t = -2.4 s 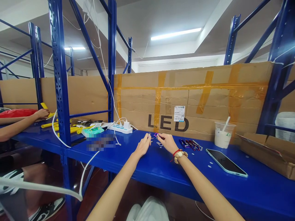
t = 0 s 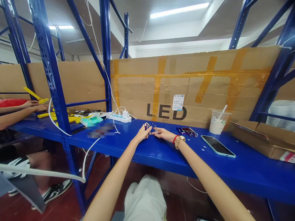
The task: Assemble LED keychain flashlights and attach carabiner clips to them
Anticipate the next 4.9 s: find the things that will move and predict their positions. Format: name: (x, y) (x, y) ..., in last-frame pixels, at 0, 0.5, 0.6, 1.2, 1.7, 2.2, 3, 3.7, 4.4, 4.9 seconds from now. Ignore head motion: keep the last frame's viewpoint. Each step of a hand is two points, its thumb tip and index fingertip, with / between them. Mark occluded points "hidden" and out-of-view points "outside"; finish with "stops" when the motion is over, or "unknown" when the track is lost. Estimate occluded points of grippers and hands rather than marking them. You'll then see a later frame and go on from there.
left hand: (152, 126)/(149, 128) (155, 129)/(152, 131) (155, 130)/(152, 131) (155, 129)/(154, 132) (155, 130)/(152, 131) (152, 128)/(148, 127) (153, 127)/(148, 126) (154, 132)/(147, 128) (153, 129)/(145, 125) (156, 132)/(150, 127)
right hand: (154, 135)/(150, 128) (152, 133)/(151, 133) (152, 133)/(151, 134) (152, 131)/(149, 132) (151, 133)/(149, 134) (151, 132)/(149, 131) (153, 128)/(153, 131) (153, 128)/(150, 127) (154, 129)/(154, 133) (153, 128)/(153, 128)

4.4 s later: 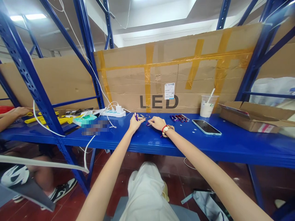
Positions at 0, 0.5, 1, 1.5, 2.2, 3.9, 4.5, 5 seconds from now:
purple keychain flashlight with clip: (136, 117) (139, 118) (143, 121) (147, 120) stops
left hand: (146, 119)/(139, 117) (149, 122)/(143, 118) (148, 120)/(148, 117) (148, 121)/(149, 120) stops
right hand: (148, 120)/(148, 123) (146, 119)/(146, 119) (146, 117)/(145, 118) (149, 118)/(149, 119) (155, 118)/(153, 117) (153, 116)/(151, 116) (150, 119)/(151, 119) (150, 118)/(150, 119)

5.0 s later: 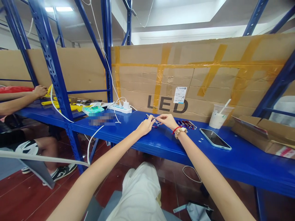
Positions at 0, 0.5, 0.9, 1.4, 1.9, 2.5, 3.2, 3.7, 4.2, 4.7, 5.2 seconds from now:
right hand: (156, 118)/(156, 120) (155, 120)/(157, 123) (156, 120)/(158, 124) (159, 119)/(157, 118) (156, 119)/(155, 121) (156, 121)/(156, 120) (162, 121)/(160, 120) (156, 121)/(156, 121) (155, 120)/(155, 121) stops

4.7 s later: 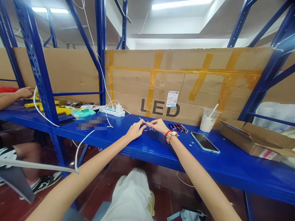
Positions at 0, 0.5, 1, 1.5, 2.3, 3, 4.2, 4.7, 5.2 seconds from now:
purple keychain flashlight: (147, 130) (147, 130) (149, 129) (148, 130) (148, 128) (146, 128) (151, 121) (149, 122) (147, 123)
left hand: (146, 126)/(147, 125) (146, 126)/(147, 125) (141, 121)/(141, 124) (143, 129)/(142, 128) (143, 125)/(143, 126) (141, 125)/(142, 126) (144, 122)/(145, 125) (144, 123)/(146, 123) (141, 122)/(142, 121)
right hand: (146, 123)/(147, 127) (146, 123)/(147, 127) (145, 131)/(144, 130) (142, 134)/(144, 134) (144, 129)/(142, 130) (143, 129)/(144, 132) (148, 120)/(147, 121) (146, 121)/(145, 122) (145, 124)/(143, 117)

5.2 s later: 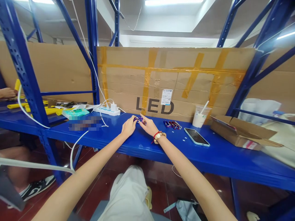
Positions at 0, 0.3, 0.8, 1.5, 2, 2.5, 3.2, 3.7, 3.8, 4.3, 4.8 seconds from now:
right hand: (140, 122)/(139, 115) (142, 122)/(139, 117) (141, 123)/(137, 119) (142, 124)/(137, 119) (139, 125)/(136, 123) (139, 124)/(136, 123) (138, 126)/(136, 125) (138, 126)/(137, 130) (138, 126)/(138, 130) (141, 123)/(139, 126) (141, 123)/(140, 126)

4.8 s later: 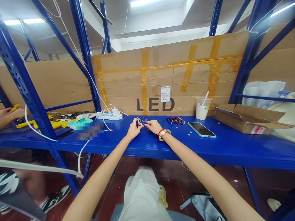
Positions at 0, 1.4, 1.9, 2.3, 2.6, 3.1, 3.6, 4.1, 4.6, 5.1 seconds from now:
purple keychain flashlight with clip: (137, 123) (142, 122) (143, 124) stops
left hand: (142, 125)/(139, 123) (143, 123)/(145, 124) (143, 125)/(145, 124) (144, 125)/(146, 124) (144, 125)/(146, 123) (146, 127)/(148, 125) (144, 124)/(146, 122) (145, 125)/(146, 124) stops
right hand: (144, 124)/(144, 127) (145, 120)/(144, 121) (144, 124)/(145, 126) (145, 121)/(146, 125) (145, 122)/(147, 125) (145, 125)/(150, 128) (146, 121)/(146, 121) (146, 124)/(146, 124) (145, 125)/(146, 126) (149, 125)/(148, 124)

